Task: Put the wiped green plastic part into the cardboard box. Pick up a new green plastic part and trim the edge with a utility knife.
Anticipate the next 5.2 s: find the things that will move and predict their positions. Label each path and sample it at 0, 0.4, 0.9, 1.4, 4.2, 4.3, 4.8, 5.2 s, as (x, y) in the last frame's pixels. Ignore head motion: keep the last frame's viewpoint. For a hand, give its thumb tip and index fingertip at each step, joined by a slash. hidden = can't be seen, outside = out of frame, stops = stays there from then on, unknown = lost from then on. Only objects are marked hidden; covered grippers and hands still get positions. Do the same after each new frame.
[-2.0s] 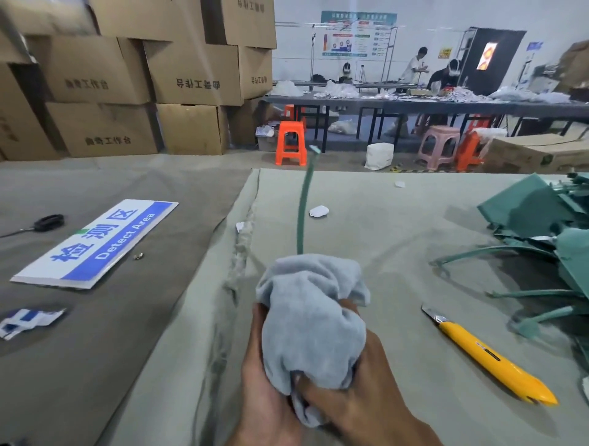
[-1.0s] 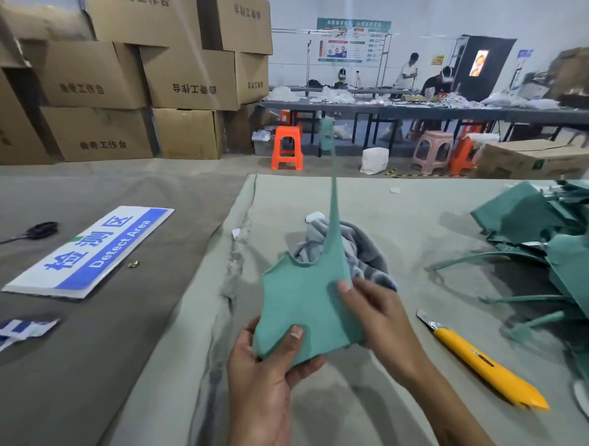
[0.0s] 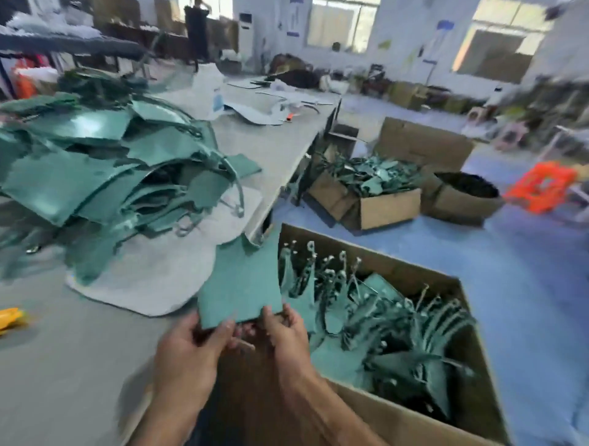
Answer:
green plastic part: (242, 280) (404, 291) hidden hidden hidden hidden hidden hidden
green plastic part: (57, 184) (57, 184) (57, 184) (57, 184) hidden hidden outside outside
yellow utility knife: (11, 319) (11, 319) (11, 319) (11, 319) (11, 319) (11, 319) (11, 319) outside
left hand: (229, 321)/(228, 311) (373, 358)/(371, 345) (323, 371)/(328, 368) (40, 336)/(51, 316) unknown
right hand: (257, 307)/(256, 304) (416, 317)/(409, 314) (373, 305)/(370, 297) (280, 266)/(278, 269) unknown

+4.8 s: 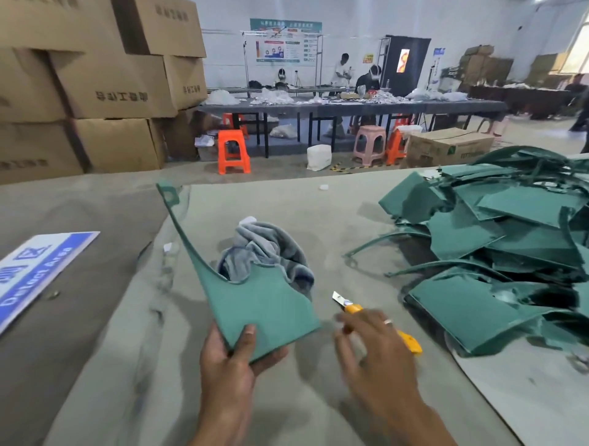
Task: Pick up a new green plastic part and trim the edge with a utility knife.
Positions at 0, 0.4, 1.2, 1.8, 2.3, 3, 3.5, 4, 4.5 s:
green plastic part: (260, 308) (256, 299) (257, 303) (255, 306) (263, 309) (274, 325) (267, 323) stops
yellow utility knife: (368, 318) (372, 293) (330, 316) (301, 331) (310, 329) (324, 323) (329, 310) (346, 309) (343, 305)
left hand: (251, 327)/(244, 311) (255, 332)/(243, 306) (274, 324)/(267, 302) (259, 321)/(266, 317) (261, 324)/(269, 318) (271, 360)/(291, 315) (280, 342)/(274, 315) (274, 348)/(274, 320) (269, 351)/(271, 328)
right hand: (338, 329)/(335, 316) (372, 301)/(373, 298) (316, 295)/(309, 300) (297, 321)/(296, 341) (302, 323)/(300, 336) (317, 313)/(308, 318) (323, 308)/(318, 308) (337, 306)/(334, 304) (336, 303)/(333, 297)

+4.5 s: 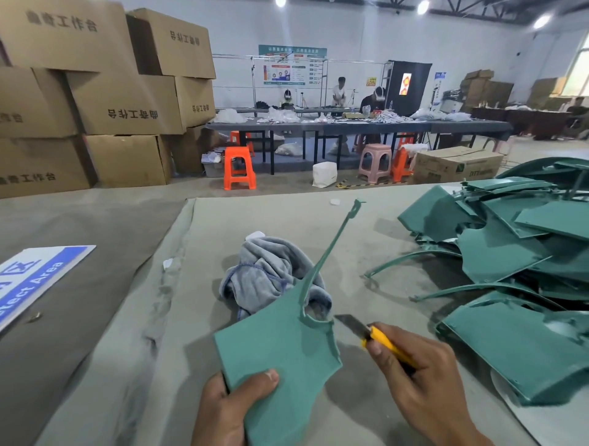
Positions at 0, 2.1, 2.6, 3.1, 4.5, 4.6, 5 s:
green plastic part: (279, 359) hidden hidden hidden (300, 326) (299, 328) (280, 347)
yellow utility knife: (380, 340) hidden hidden hidden (337, 367) (334, 369) (398, 312)

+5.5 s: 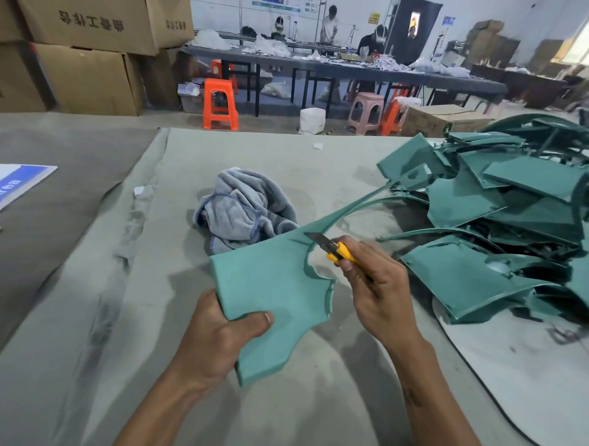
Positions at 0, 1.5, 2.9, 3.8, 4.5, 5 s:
green plastic part: (272, 290) (272, 294) (311, 398) (323, 412) hidden hidden
yellow utility knife: (341, 253) (414, 239) (352, 250) (373, 252) (381, 254) (388, 256)
left hand: (272, 320)/(274, 288) (269, 324)/(273, 298) (317, 326)/(316, 333) (330, 333)/(326, 341) unknown
right hand: (346, 253)/(336, 239) (411, 241)/(428, 218) (346, 252)/(347, 241) (369, 248)/(368, 243) unknown

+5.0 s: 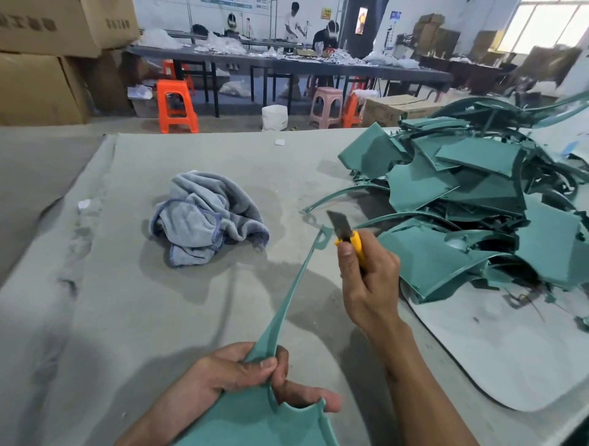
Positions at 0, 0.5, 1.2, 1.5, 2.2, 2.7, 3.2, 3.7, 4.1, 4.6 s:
green plastic part: hidden (271, 402) (268, 421) (266, 429) (266, 427) (259, 379) (273, 298) (256, 266) (224, 269) (217, 273)
yellow utility knife: (351, 245) (318, 271) (311, 272) (317, 271) (306, 289) (307, 313) (328, 256) (310, 274) (281, 299) (274, 278)
right hand: (348, 236)/(343, 252) (275, 267)/(290, 283) (307, 245)/(293, 265) (311, 244)/(296, 262) (296, 252)/(278, 275) (270, 337)/(272, 329) (287, 269)/(293, 263) (275, 275)/(269, 274) (263, 270)/(254, 285) (274, 266)/(265, 270)

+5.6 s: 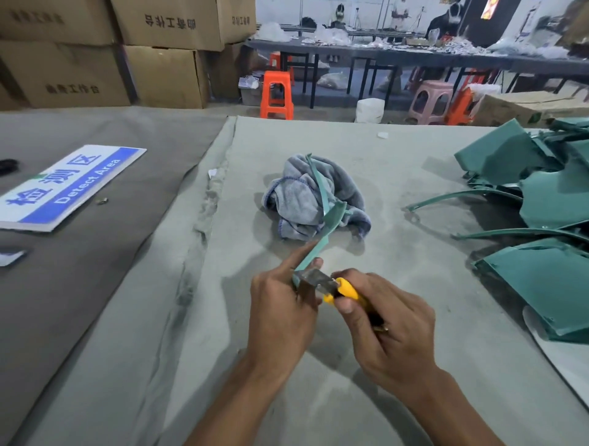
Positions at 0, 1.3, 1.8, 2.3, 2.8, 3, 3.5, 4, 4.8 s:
green plastic part: (322, 239) (373, 255) (346, 236) (307, 237) (302, 242) (303, 242) (312, 246) (315, 238) (326, 243)
yellow utility knife: (348, 292) (433, 268) (420, 270) (359, 291) (376, 289) (386, 264) (438, 245) (470, 248) (484, 250)
left hand: (316, 259)/(313, 247) (332, 273)/(351, 214) (331, 255)/(337, 259) (292, 279)/(309, 219) (289, 290)/(312, 228) (289, 289)/(315, 228) (291, 271)/(330, 238) (297, 270)/(326, 241) (310, 268)/(339, 246)
right hand: (349, 284)/(337, 276) (390, 256)/(392, 240) (401, 242)/(402, 239) (347, 288)/(342, 265) (359, 288)/(356, 255) (370, 269)/(375, 237) (427, 249)/(450, 214) (461, 244)/(478, 224) (475, 244)/(483, 242)

